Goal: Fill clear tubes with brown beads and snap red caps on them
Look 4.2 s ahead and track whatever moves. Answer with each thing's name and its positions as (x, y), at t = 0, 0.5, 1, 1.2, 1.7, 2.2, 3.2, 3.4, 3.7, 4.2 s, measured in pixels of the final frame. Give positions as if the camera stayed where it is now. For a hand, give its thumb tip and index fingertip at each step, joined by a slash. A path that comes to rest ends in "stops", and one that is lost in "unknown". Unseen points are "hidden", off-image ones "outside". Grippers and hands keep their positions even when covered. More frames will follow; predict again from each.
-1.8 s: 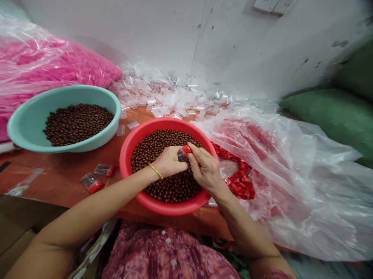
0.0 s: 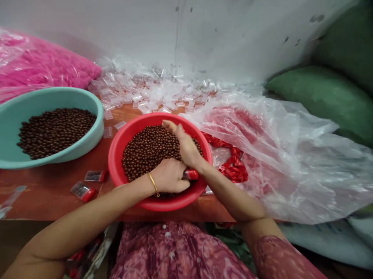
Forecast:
clear tube of brown beads: (184, 175) (176, 166) (84, 171) (85, 166) stops
red cap: (192, 175) (185, 166) (94, 168) (97, 161) stops
bunch of clear tubes: hidden hidden (213, 182) (213, 182) (208, 179) (212, 169) (228, 176) (186, 143) (145, 158) (145, 158)
red cap: hidden hidden (204, 187) (204, 187) (203, 185) (202, 183) (199, 201) (201, 198) (200, 196) (197, 190)
left hand: (188, 179)/(186, 178) (179, 168)/(176, 169) (93, 174)/(83, 165) (107, 183)/(100, 178) (186, 208)/(185, 191) (198, 199)/(198, 187) (196, 200)/(195, 197) (199, 199)/(197, 196) (199, 199)/(197, 191) (197, 193)/(196, 185)
right hand: (182, 122)/(162, 120) (198, 139)/(177, 131) (208, 199)/(215, 184) (204, 191)/(216, 171) (202, 187)/(201, 168) (210, 172)/(207, 163) (221, 179)/(221, 170) (197, 168)/(200, 136) (221, 164)/(212, 174) (225, 142)/(221, 137)

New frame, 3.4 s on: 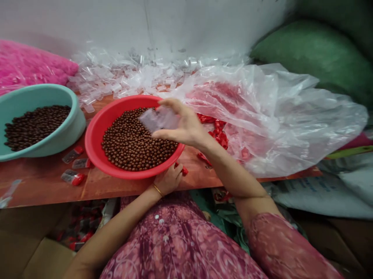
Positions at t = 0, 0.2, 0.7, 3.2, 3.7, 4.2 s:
bunch of clear tubes: (159, 119) (121, 140) stops
bunch of clear tubes: hidden hidden hidden hidden (167, 89) (123, 110)
red cap: (184, 171) (184, 170) (182, 166) (131, 145) stops
left hand: (181, 172)/(180, 170) (182, 172)/(181, 166) (181, 167)/(179, 161) unknown
right hand: (154, 131)/(158, 104) (186, 130)/(181, 142) (204, 117)/(202, 114) (170, 112)/(171, 110) (169, 94)/(175, 79) (167, 97)/(163, 97)

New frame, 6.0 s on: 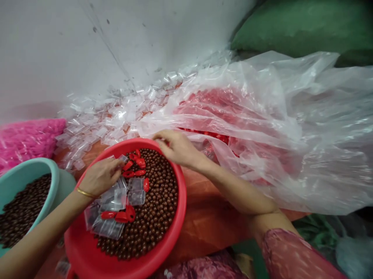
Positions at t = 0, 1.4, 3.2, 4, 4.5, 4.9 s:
left hand: (120, 167)/(122, 166) (127, 211)/(133, 195) (109, 243)/(115, 235) (113, 238)/(117, 234) (119, 236)/(120, 223) (104, 233)/(116, 221)
right hand: (158, 143)/(151, 142) (165, 161)/(161, 155) (174, 146)/(172, 148) (172, 149)/(174, 145) (144, 169)/(148, 164) (120, 188)/(130, 181)

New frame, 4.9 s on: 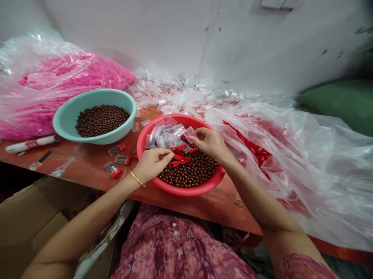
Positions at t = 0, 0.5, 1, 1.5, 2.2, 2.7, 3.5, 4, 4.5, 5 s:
clear plastic tube: (189, 135) (161, 154) (180, 164) (194, 146) (189, 145) (185, 150) (182, 152) (189, 168) (170, 152) (143, 152)
red cap: hidden hidden (206, 131) (215, 129) (197, 137) (192, 144) (188, 149) (195, 166) (177, 149) (149, 148)
left hand: (173, 155)/(174, 155) (167, 152)/(164, 149) (178, 166)/(176, 167) (198, 154)/(196, 148) (196, 152)/(193, 146) (193, 157)/(192, 151) (187, 159)/(183, 159) (191, 172)/(189, 165) (172, 157)/(169, 155) (136, 153)/(138, 150)
right hand: (187, 138)/(189, 139) (180, 164)/(179, 162) (203, 137)/(201, 140) (211, 134)/(209, 135) (203, 141)/(195, 137) (198, 151)/(189, 139) (192, 158)/(185, 144) (193, 141)/(181, 132) unknown

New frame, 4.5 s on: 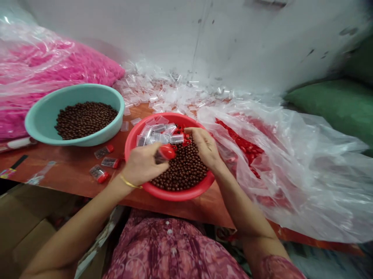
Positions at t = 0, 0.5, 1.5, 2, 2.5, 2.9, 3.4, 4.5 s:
clear plastic tube: (160, 156) (130, 157) (73, 159) stops
red cap: (167, 152) (136, 152) (78, 151) stops
clear plastic tube: hidden hidden (168, 151) (158, 140) (171, 164) (178, 161) (188, 156) (157, 148)
left hand: (162, 161)/(159, 159) (122, 157)/(125, 153) (166, 159)/(165, 155) (162, 146)/(157, 145) (170, 168)/(172, 167) (182, 163)/(180, 164) (191, 164)/(188, 154) (163, 154)/(162, 144)

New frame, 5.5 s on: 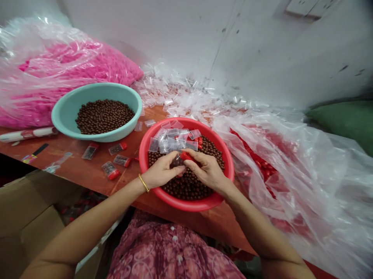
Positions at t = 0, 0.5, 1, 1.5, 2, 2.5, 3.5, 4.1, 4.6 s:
clear plastic tube: (177, 161) (177, 168) (181, 177) (120, 153) (98, 152) stops
red cap: (185, 157) (182, 162) (185, 176) (125, 146) (101, 145) stops
clear plastic tube: hidden hidden hidden hidden (169, 146) (171, 147) (194, 156) (198, 157) (191, 161)
red cap: hidden hidden hidden hidden (197, 158) (204, 153) (213, 151) (206, 151) (198, 157)
left hand: (186, 167)/(187, 161) (185, 173)/(183, 168) (182, 182)/(182, 175) (133, 152)/(128, 149) (164, 152)/(163, 153) (174, 151)/(165, 149) (199, 162)/(196, 157) (204, 165)/(202, 161) (194, 169)/(195, 165)
right hand: (186, 161)/(179, 152) (185, 168)/(175, 155) (183, 148)/(167, 138) (184, 154)/(180, 150) (199, 163)/(198, 162) (204, 157)/(203, 155) (218, 154)/(221, 155) (211, 158)/(206, 150) (204, 166)/(201, 157)

